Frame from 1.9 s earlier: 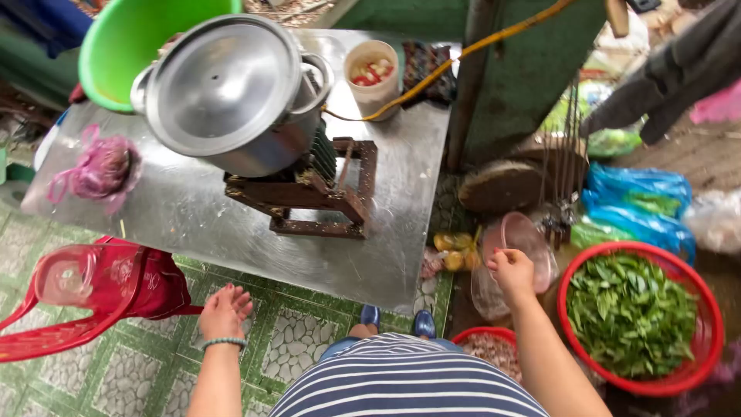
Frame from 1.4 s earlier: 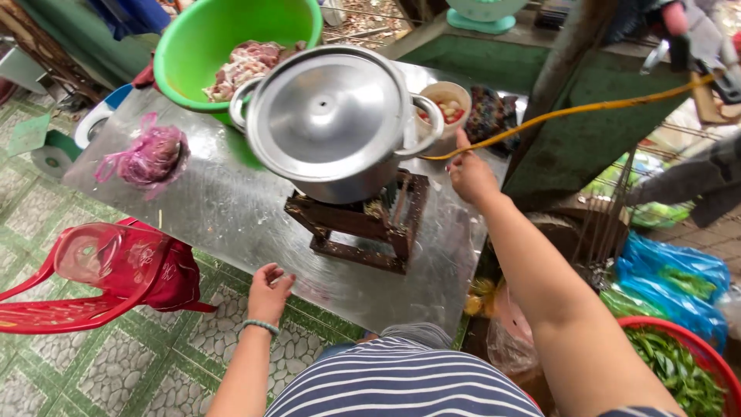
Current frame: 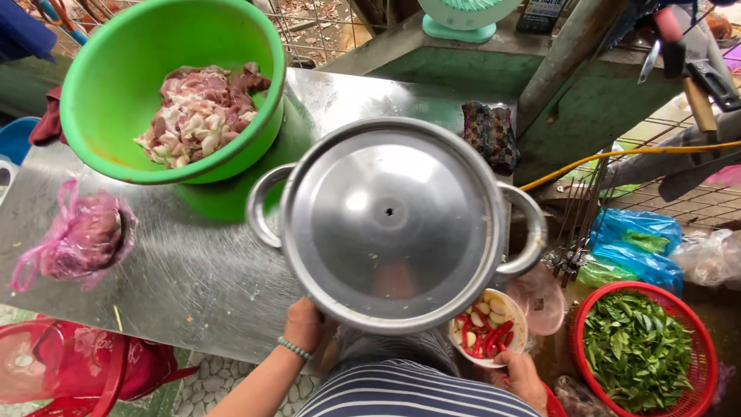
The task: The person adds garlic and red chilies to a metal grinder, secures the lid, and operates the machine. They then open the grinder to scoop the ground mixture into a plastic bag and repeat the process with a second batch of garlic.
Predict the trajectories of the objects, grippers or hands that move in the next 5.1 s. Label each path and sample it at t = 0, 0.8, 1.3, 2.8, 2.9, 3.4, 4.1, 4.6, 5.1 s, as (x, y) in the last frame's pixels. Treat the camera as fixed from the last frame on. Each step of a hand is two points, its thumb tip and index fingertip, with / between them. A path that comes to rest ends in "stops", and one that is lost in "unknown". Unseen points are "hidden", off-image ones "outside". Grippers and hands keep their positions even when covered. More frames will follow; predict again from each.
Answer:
white plastic tub: (487, 328) (465, 333) (453, 345) (431, 326) (432, 326) (485, 322) (484, 324) (469, 322) (637, 240)
round metal lid: (391, 220) (391, 220) (391, 220) (391, 220) (391, 220) (391, 220) (391, 220) (391, 220) (441, 119)
metal pot grinder on a rusty stand: (391, 266) (419, 212) (420, 219) (418, 196) stops
left hand: (331, 313)/(324, 310) (351, 234)/(350, 198) (354, 236)/(353, 215) (412, 321)/(411, 291) (406, 329)/(417, 298) (451, 323)/(459, 288) (445, 298)/(435, 295) (449, 281)/(444, 269) (409, 182)/(406, 191)
right hand: (489, 369)/(499, 360) (476, 388)/(483, 369) (455, 285)/(467, 292) (460, 332)/(456, 333) (458, 331)/(458, 330) (531, 351)/(493, 304) (521, 350)/(495, 307) (510, 340)/(480, 310) (706, 292)/(677, 226)

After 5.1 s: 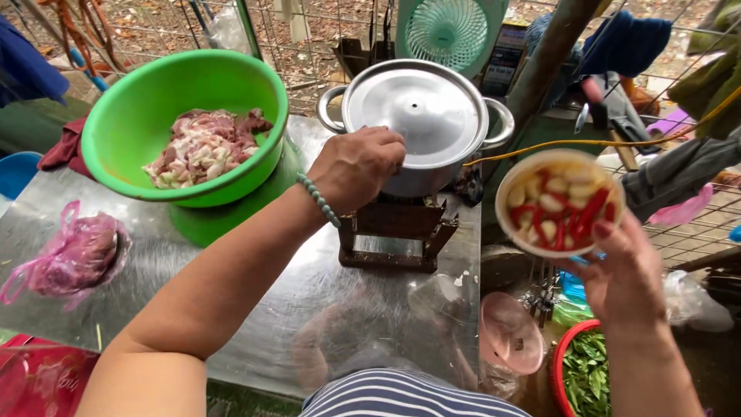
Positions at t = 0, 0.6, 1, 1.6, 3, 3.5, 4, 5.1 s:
white plastic tub: (559, 204) (529, 67) (490, 66) (492, 50) (589, 124) (471, 307) (443, 327) (437, 323)
round metal lid: (415, 110) (410, 51) (400, 46) (403, 42) (418, 50) hidden hidden hidden
left hand: (393, 159)/(391, 165) (355, 102)/(364, 91) (349, 103)/(350, 90) (353, 101)/(350, 90) (359, 100)/(356, 86) (382, 135)/(389, 135) unknown
right hand: (602, 228)/(588, 197) (547, 84)/(582, 51) (493, 88)/(549, 32) (500, 75)/(554, 22) (648, 143)/(583, 125) (501, 322)/(479, 306) (475, 334)/(493, 316) (443, 354)/(432, 338)

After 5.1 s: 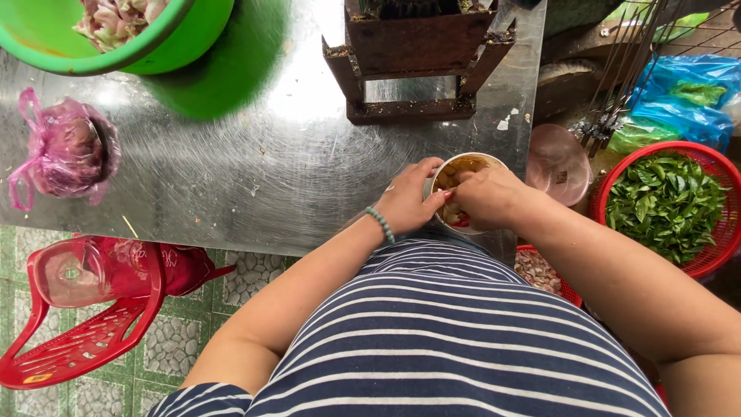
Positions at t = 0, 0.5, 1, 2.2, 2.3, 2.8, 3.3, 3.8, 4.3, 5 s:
handful of garlic cloves and red chili: hidden hidden hidden hidden hidden (502, 185) (539, 209) (542, 203) (512, 187) outside
left hand: (447, 195)/(440, 164) (437, 192)/(445, 162) (436, 192)/(442, 164) (434, 189)/(442, 166) (436, 190)/(442, 166) (441, 181)/(433, 155) (507, 210)/(492, 197) (490, 156)/(487, 150) (521, 138)/(524, 115) outside
right hand: (472, 222)/(460, 205) (459, 216)/(449, 196) (453, 216)/(442, 197) (448, 208)/(436, 204) (449, 204)/(437, 194) (485, 179)/(478, 180) (551, 172)/(527, 179) (559, 160)/(533, 171) (519, 143)/(500, 152) outside

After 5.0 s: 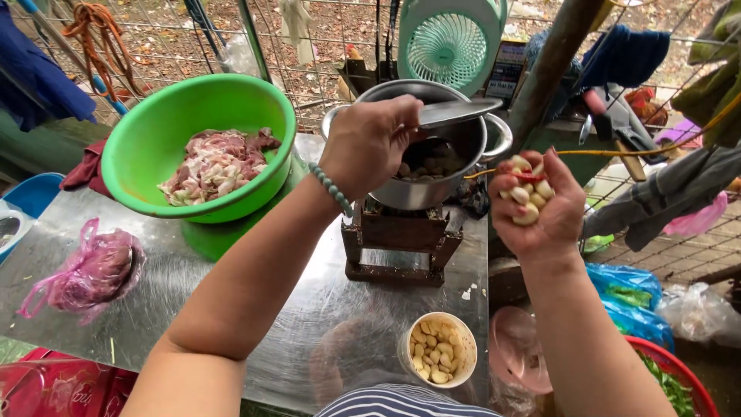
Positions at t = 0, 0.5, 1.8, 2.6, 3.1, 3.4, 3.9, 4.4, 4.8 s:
round metal lid: (449, 114) (453, 88) (410, 127) (415, 130) (453, 157) (441, 154) (428, 149) (420, 150) (402, 131)
handful of garlic cloves and red chili: (527, 190) (438, 158) hidden hidden hidden hidden hidden hidden hidden
left hand: (418, 131)/(416, 124) (401, 114)/(406, 89) (404, 183)/(392, 179) (319, 132)/(321, 136) (408, 132)/(410, 132) (409, 144)/(414, 147) (410, 145)/(423, 147) (420, 145)/(430, 150) (381, 127)/(387, 129)
right hand: (550, 149)/(534, 159) (470, 99)/(454, 89) (406, 147)/(385, 109) (424, 162)/(390, 128) (480, 199)/(442, 155) (474, 200)/(437, 161) (458, 201)/(419, 163) (444, 200)/(411, 167) (419, 174)/(399, 149)

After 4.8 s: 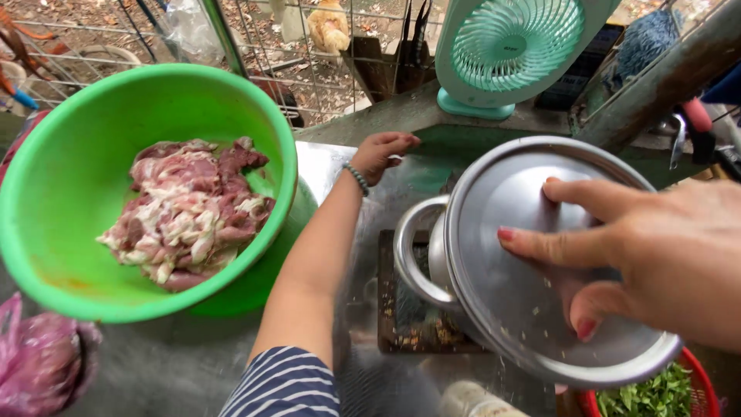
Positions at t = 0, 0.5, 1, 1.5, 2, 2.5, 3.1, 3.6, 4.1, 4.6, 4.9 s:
white plastic tub: (480, 404) (480, 404) (480, 404) (480, 404) (480, 404) (506, 405) (498, 413) (466, 414) (442, 401) stops
round metal lid: (564, 257) (577, 209) (579, 209) (573, 203) stops
left hand: (408, 142)/(415, 142) (291, 303)/(297, 306) outside outside (387, 377)/(390, 373) outside/(499, 394) outside outside/(449, 407) outside/(385, 395) outside outside
right hand: (583, 324)/(511, 245) (583, 287)/(514, 197) (584, 283)/(527, 187) outside outside outside outside/(541, 393) outside/(488, 409) outside outside outside

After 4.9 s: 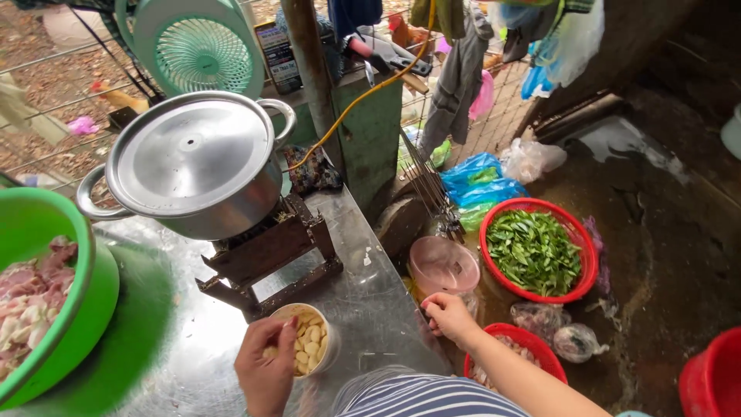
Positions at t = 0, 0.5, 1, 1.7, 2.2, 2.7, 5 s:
round metal lid: (190, 148) (190, 148) (190, 148) (190, 148) (207, 153) (218, 155) (181, 104)
left hand: (294, 326)/(293, 323) (303, 300)/(299, 302) (262, 338)/(256, 342) (180, 361)/(188, 361) (128, 243)/(137, 240) (216, 138)/(240, 149) outside
right hand: (427, 305)/(423, 306) (407, 275)/(405, 279) (404, 245)/(400, 247) (198, 148)/(167, 114) (224, 180)/(181, 154) (239, 178)/(199, 154) (204, 146)/(211, 133)

